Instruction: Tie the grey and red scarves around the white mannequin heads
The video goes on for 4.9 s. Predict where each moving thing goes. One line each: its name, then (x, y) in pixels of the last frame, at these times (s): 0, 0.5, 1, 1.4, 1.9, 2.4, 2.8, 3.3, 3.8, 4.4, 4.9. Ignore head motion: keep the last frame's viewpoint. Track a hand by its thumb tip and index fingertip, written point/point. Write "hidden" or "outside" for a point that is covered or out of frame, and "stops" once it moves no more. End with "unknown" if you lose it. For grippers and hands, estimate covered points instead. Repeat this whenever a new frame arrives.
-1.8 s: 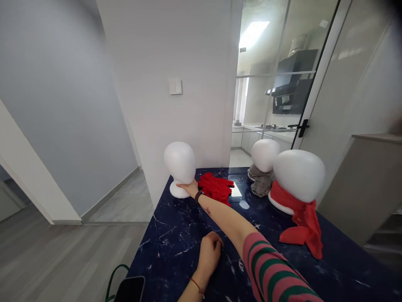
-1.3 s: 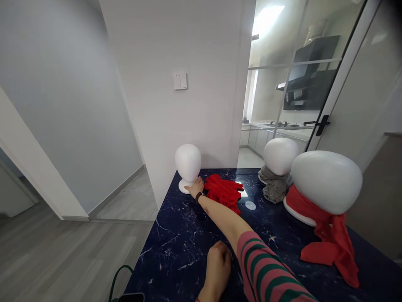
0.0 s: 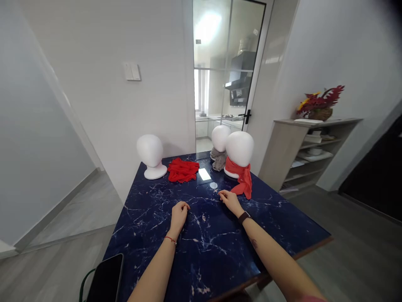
white foam mannequin head: (239, 153) (239, 153) (241, 152) (244, 151) (196, 171) (196, 173) stops
coral red scarf: (242, 176) (242, 176) (239, 174) (233, 173) (207, 205) (207, 211) (206, 214) (205, 212) (204, 210) (201, 202) (202, 200)
left hand: (185, 208)/(190, 210) (186, 206)/(191, 209) (185, 206)/(190, 208) (185, 206)/(190, 208) (198, 205)/(188, 190) (188, 202)/(186, 191) (193, 208)/(197, 203) (195, 208)/(195, 203) (194, 208)/(193, 206) (193, 211)/(190, 208) (196, 211)/(189, 213)
right hand: (220, 194)/(217, 196) (229, 188)/(226, 184) (241, 174)/(244, 171) (238, 174)/(239, 178) (207, 198)/(209, 204) (207, 201)/(207, 199) (209, 203)/(203, 200) (209, 202)/(206, 201) (213, 193)/(211, 193) (213, 194)/(210, 190) (220, 191)/(218, 192)

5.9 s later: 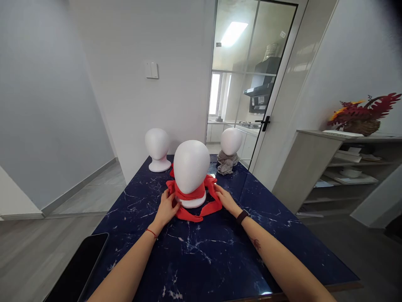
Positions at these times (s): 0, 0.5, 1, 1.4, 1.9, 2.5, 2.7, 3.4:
white foam mannequin head: (191, 170) (191, 170) (191, 170) (191, 170) (191, 170) (196, 168) (216, 164) (239, 163)
coral red scarf: (196, 206) (191, 206) (191, 209) (195, 203) (190, 209) (190, 207) (192, 202) (185, 192)
left hand: (179, 202)/(179, 195) (183, 202)/(182, 199) (180, 203)/(179, 192) (183, 202)/(179, 194) (179, 202)/(174, 186) (182, 210)/(189, 206) (185, 207)/(188, 205) (171, 197)/(170, 190)
right hand: (216, 192)/(213, 185) (199, 205)/(192, 194) (193, 214)/(196, 208) (209, 193)/(211, 201) (198, 199)/(203, 183) (189, 191)/(200, 179) (204, 182)/(208, 175) (221, 176)/(225, 172)

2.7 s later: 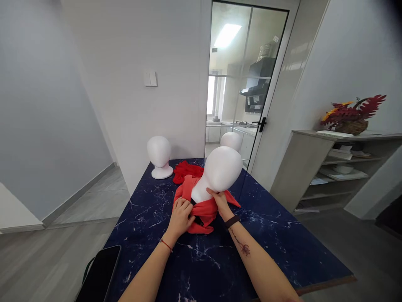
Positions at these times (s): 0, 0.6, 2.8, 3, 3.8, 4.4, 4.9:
white foam mannequin head: (219, 172) (241, 170) (151, 174) stops
white foam mannequin head: (231, 141) (231, 141) (231, 141) (231, 141) (231, 141) (230, 147) (239, 169)
coral red scarf: (199, 210) (191, 200) (199, 193) (195, 192) (203, 197) (202, 195) (193, 187)
grey scarf: (228, 168) (228, 168) (228, 168) (228, 168) (228, 168) (225, 167) (235, 198)
left hand: (192, 215)/(195, 213) (177, 205)/(176, 197) (199, 226)/(204, 221) (197, 222)/(201, 226) (195, 217)/(204, 210) (202, 223)/(209, 210) (200, 197)/(199, 191)
right hand: (208, 189)/(211, 182) (224, 183)/(227, 178) (165, 201)/(167, 183) (189, 200)/(191, 182) (220, 174)/(220, 170) (229, 169)/(230, 167) (242, 196)/(236, 191)

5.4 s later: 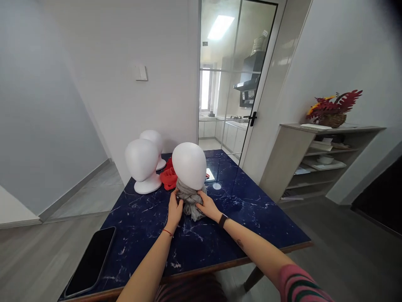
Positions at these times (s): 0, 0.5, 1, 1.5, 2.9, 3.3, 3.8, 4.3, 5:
left hand: (181, 200)/(180, 191) (187, 211)/(194, 201) (185, 208)/(190, 204) (183, 207)/(189, 203) (172, 200)/(173, 191) (179, 205)/(184, 199) (181, 209)/(183, 200) (181, 209)/(182, 198) (179, 208)/(183, 196)
right hand: (197, 206)/(195, 196) (200, 205)/(196, 201) (198, 206)/(192, 200) (191, 211)/(190, 207) (207, 195)/(204, 188) (195, 207)/(192, 201) (193, 206)/(197, 206) (197, 198)/(201, 191) (184, 195)/(192, 182)

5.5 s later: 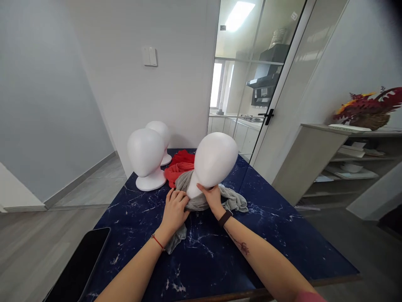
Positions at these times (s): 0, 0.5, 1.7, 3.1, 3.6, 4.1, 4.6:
white foam mannequin head: (214, 164) (222, 165) (222, 168) hidden hidden (126, 188) (126, 188)
grey scarf: (199, 200) (203, 202) (199, 212) (207, 204) (207, 204) (207, 204) (196, 209)
left hand: (187, 208)/(191, 202) (188, 208)/(195, 198) (182, 206)/(187, 194) unknown
right hand: (198, 186)/(207, 179) (209, 182)/(211, 178) (208, 187)/(209, 178) unknown

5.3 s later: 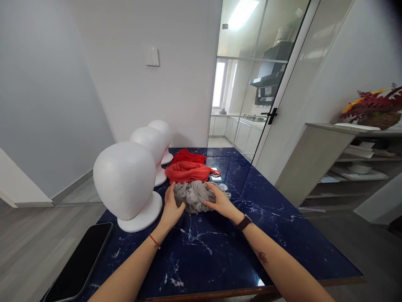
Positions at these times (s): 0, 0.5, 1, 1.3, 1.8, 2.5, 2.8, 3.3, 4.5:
white foam mannequin head: (126, 185) (126, 185) (126, 185) (126, 185) (126, 185) (126, 185) (126, 185) (128, 185) (193, 177)
grey scarf: (195, 195) (192, 194) (197, 194) (197, 195) (198, 194) (193, 193) (187, 195) (201, 200) (263, 193)
left hand: (182, 201)/(176, 182) (184, 206)/(185, 187) (187, 207)/(192, 200) (185, 201)/(187, 190) (178, 199)/(183, 193) (187, 208)/(197, 202) (166, 224)/(167, 222) (149, 206)/(131, 196) (201, 204)/(181, 187)
right hand: (210, 199)/(205, 182) (196, 203)/(196, 191) (216, 186)/(216, 180) (211, 193)/(210, 184) (189, 219)/(186, 222) (199, 199)/(199, 193) (191, 201)/(194, 182) (208, 206)/(204, 199) (276, 177)/(266, 174)

